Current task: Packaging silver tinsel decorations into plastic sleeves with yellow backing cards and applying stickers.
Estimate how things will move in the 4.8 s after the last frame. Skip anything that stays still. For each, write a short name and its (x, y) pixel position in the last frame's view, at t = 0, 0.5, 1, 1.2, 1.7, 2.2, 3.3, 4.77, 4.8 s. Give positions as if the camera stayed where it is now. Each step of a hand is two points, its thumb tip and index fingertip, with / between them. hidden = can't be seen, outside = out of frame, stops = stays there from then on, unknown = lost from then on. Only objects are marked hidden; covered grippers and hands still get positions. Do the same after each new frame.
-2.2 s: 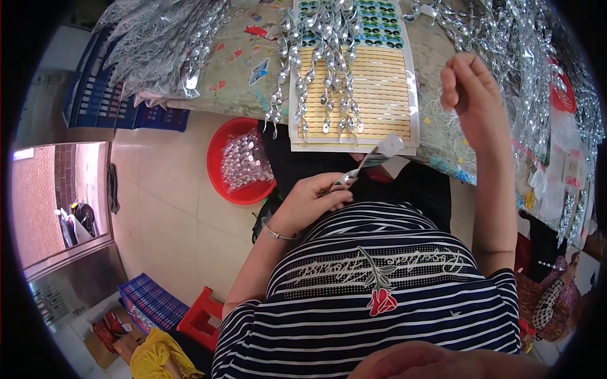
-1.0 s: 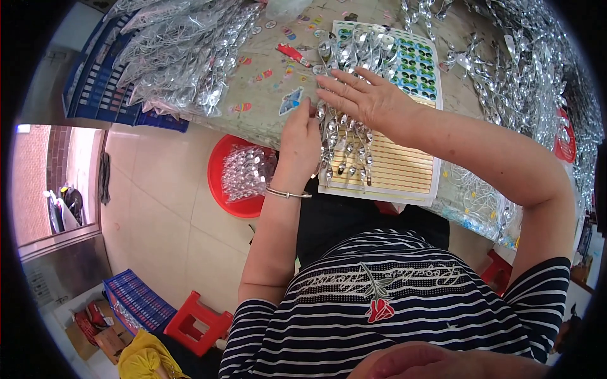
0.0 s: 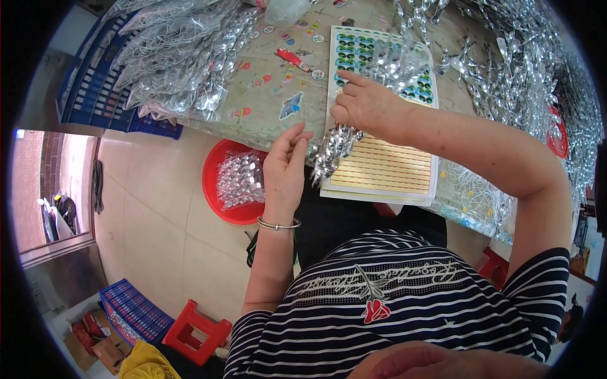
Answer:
bunch of silver twisted strips: (362, 109) (373, 112) (408, 35) (456, 53) (419, 173) (434, 181) (417, 179) (421, 184) (421, 184)
left hand: (303, 141)/(302, 125) (283, 144)/(283, 131) (279, 146)/(278, 132) (298, 146)/(299, 130) (389, 150)/(397, 124) (425, 191)/(416, 163) (407, 186)/(396, 164) stops
right hand: (357, 116)/(345, 114) (361, 122)/(350, 116) (385, 45)/(380, 22) outside (391, 149)/(380, 137) (423, 155)/(412, 144) (423, 168)/(410, 153) (430, 169)/(417, 157) (428, 168)/(418, 157)

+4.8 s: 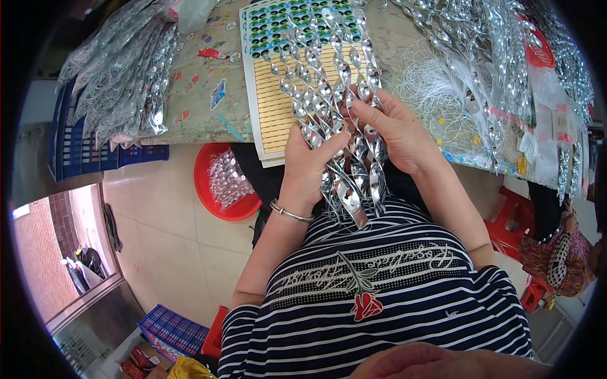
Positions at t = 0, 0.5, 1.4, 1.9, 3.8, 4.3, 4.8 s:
bunch of silver twisted strips: (340, 121) (337, 116) (339, 113) (335, 115) (306, 95) (290, 127) (311, 142)
left hand: (346, 133)/(328, 114) (347, 135)/(330, 114) (352, 137)/(331, 116) (356, 140)/(334, 116) (321, 145)/(291, 126) (314, 173)/(284, 155) (313, 162)/(298, 136)
right hand: (358, 103)/(346, 96) (351, 106)/(345, 97) (339, 112)/(343, 92) (333, 107)/(340, 87) (307, 84)/(296, 84) (287, 113)/(279, 112) (310, 145)/(301, 133)

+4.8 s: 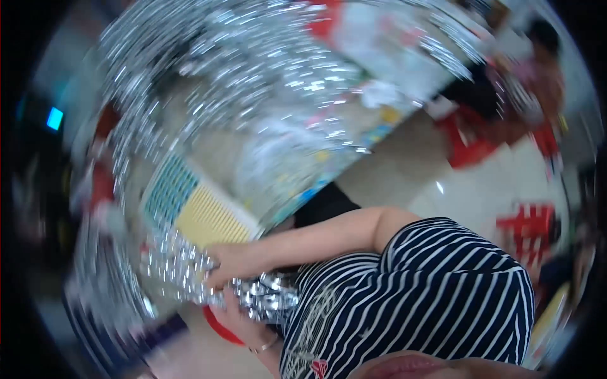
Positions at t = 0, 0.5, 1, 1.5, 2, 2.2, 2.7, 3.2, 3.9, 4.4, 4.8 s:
bunch of silver twisted strips: (220, 277) (252, 215) (240, 221) (238, 234) (248, 232) (246, 233) (250, 227) (252, 226) (251, 233) stops
left hand: (229, 286)/(217, 275) (259, 230)/(248, 212) (242, 235)/(237, 220) (240, 243)/(241, 229) (251, 245)/(246, 237) (248, 250)/(247, 241) (253, 242)/(251, 234) (254, 243)/(256, 230) (265, 244)/(256, 234) (263, 244)/(254, 237) (258, 245)/(251, 237)
right hand: (214, 283)/(211, 276) (249, 221)/(249, 210) (235, 234)/(237, 214) (236, 246)/(237, 223) (249, 225)/(252, 198) (247, 229)/(247, 209) (243, 226)/(245, 205) (246, 227)/(248, 212) (243, 229)/(247, 215) (246, 225)/(243, 216) (249, 234)/(248, 217)

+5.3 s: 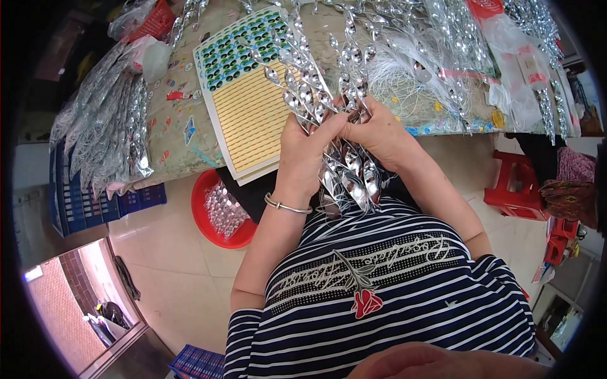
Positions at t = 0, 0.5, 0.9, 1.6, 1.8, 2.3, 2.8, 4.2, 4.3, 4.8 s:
bunch of silver twisted strips: (332, 114) (335, 113) (324, 112) (341, 106) (359, 99) (399, 89) (483, 108) (492, 121) stops
clear plastic bag of silver strips: (451, 36) (451, 36) (451, 36) (451, 36) (451, 36) (451, 36) (451, 36) (448, 11) (448, 9) outside
left hand: (344, 117)/(332, 99) (343, 116)/(336, 102) (298, 108)/(329, 100) (317, 99)/(348, 98) (341, 92)/(359, 80) (379, 78)/(383, 81) (411, 46)/(393, 37) (434, 14)/(427, 12) (436, 12)/(427, 9) outside
right hand: (330, 125)/(334, 105) (347, 125)/(339, 112) (319, 139)/(325, 112) (334, 138)/(337, 118) (347, 126)/(349, 108) (396, 116)/(395, 100) (472, 109)/(470, 103) (483, 126)/(480, 125) (484, 126)/(480, 125) (482, 120)/(478, 118)

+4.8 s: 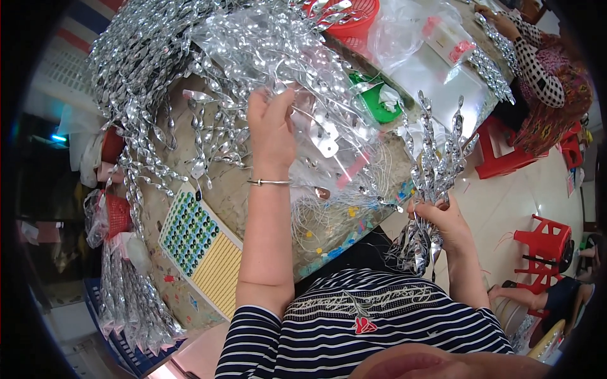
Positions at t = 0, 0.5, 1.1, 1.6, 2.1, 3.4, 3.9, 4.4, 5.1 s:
bunch of silver twisted strips: (432, 189) (400, 211) (358, 252) (364, 255) (370, 254) (332, 275) (303, 295) (296, 283) (291, 271)
clear plastic bag of silver strips: (294, 99) (206, 223) (215, 281) (213, 318) (216, 293) (212, 307) (208, 327) (211, 339) (215, 343)
left hand: (288, 92)/(282, 88) (189, 205)/(189, 198) (202, 276)/(193, 271) (275, 287)/(240, 280) (263, 266)/(246, 253) (239, 297)/(230, 293) (225, 302)/(220, 298) (226, 305)/(221, 302) (230, 304)/(225, 301)
right hand: (418, 207)/(417, 198) (390, 231)/(389, 217) (352, 272)/(349, 250) (359, 285)/(358, 261) (363, 285)/(364, 267) (357, 307)/(347, 284) (333, 313)/(321, 291) (330, 293)/(320, 276) (327, 277)/(320, 260)

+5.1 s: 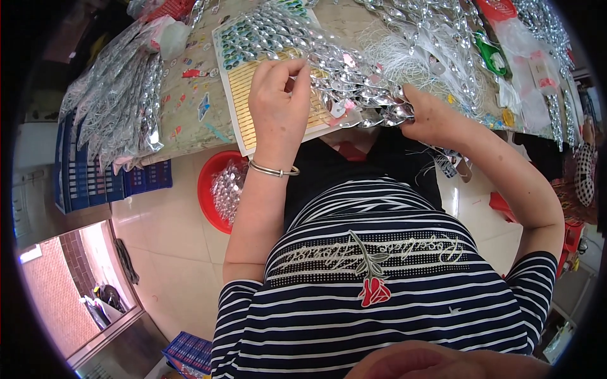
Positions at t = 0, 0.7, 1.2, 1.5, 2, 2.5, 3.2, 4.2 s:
bunch of silver twisted strips: (370, 99) (372, 86) (363, 81) (348, 76) (316, 76) (307, 59) (330, 89) (311, 83)
clear plastic bag of silver strips: (299, 59) (301, 60) (302, 62) (296, 60) (282, 64) (287, 52) (298, 68) (285, 69)
left hand: (308, 72)/(304, 65) (314, 79)/(312, 70) (329, 82)/(327, 75) (337, 89)/(337, 81) (329, 78)/(327, 72) (296, 81)/(293, 74) (298, 94)/(296, 85) (304, 102)/(301, 93)
right hand: (407, 121)/(407, 102) (407, 105)/(407, 88) (387, 99)/(392, 80) (366, 106)/(370, 82) (303, 93)/(313, 68) (283, 88)/(287, 45) (407, 115)/(412, 92) (403, 86)/(405, 72)

